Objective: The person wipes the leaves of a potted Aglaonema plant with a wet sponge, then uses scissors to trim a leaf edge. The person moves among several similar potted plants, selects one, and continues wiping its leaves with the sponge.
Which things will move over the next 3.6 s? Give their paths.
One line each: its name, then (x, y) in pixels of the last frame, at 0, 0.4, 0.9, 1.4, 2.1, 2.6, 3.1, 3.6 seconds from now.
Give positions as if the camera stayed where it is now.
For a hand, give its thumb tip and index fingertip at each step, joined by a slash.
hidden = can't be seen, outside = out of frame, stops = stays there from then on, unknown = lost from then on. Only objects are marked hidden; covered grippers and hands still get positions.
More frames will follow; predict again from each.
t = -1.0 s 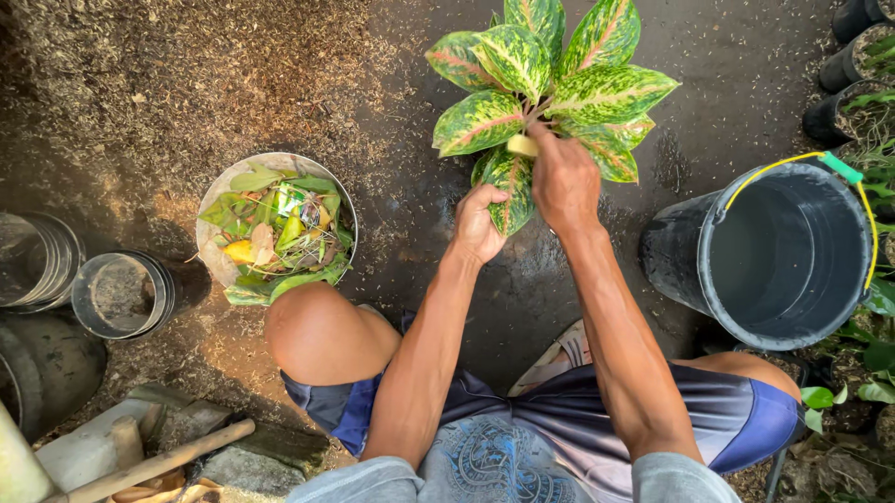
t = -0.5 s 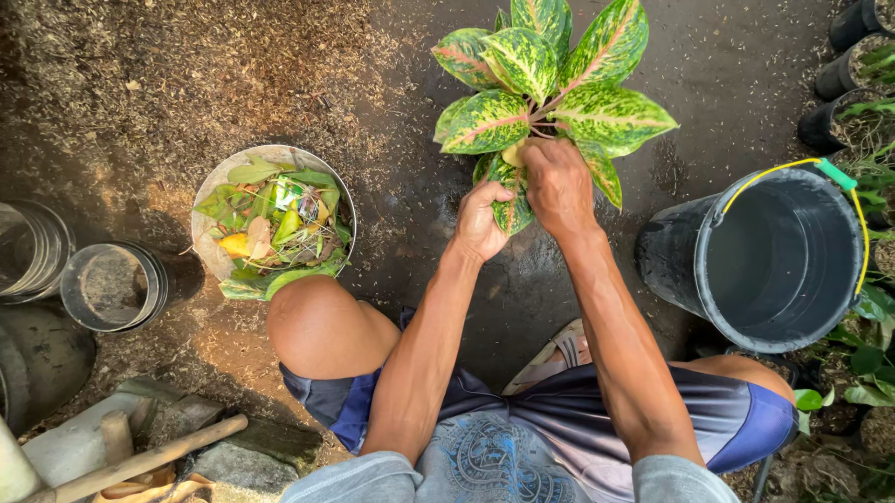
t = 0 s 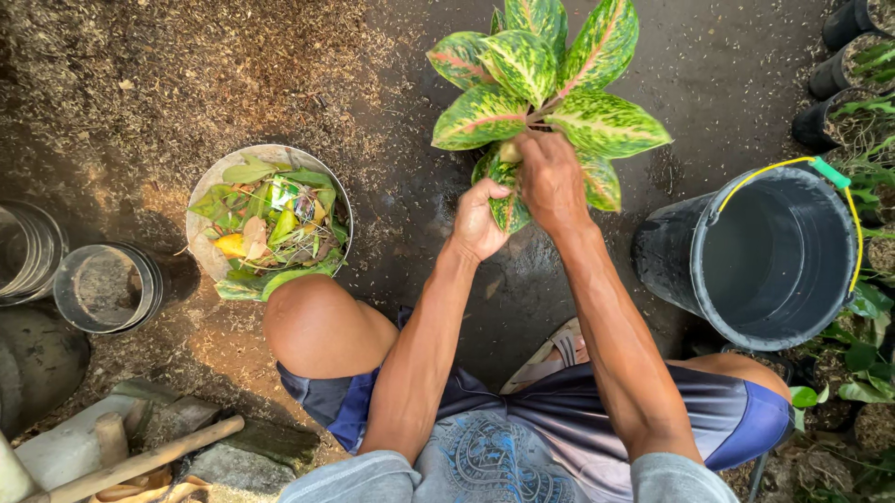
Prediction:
small yellow sponge: (510, 152) (489, 170) (521, 163) (497, 207) (541, 240) (541, 215) (540, 185) (540, 148)
left hand: (501, 187)/(520, 168) (453, 156)/(510, 150) (453, 149)/(524, 141) (446, 151)/(516, 142) (554, 192)/(538, 155) (542, 199)/(553, 135) (547, 196)/(550, 140) (550, 156)/(527, 124)
right hand: (526, 158)/(515, 145) (507, 181)/(494, 166) (535, 166)/(523, 157) (517, 223)/(502, 198) (554, 240)/(547, 223) (531, 187)/(522, 168) (539, 195)/(528, 169) (530, 183)/(539, 155)

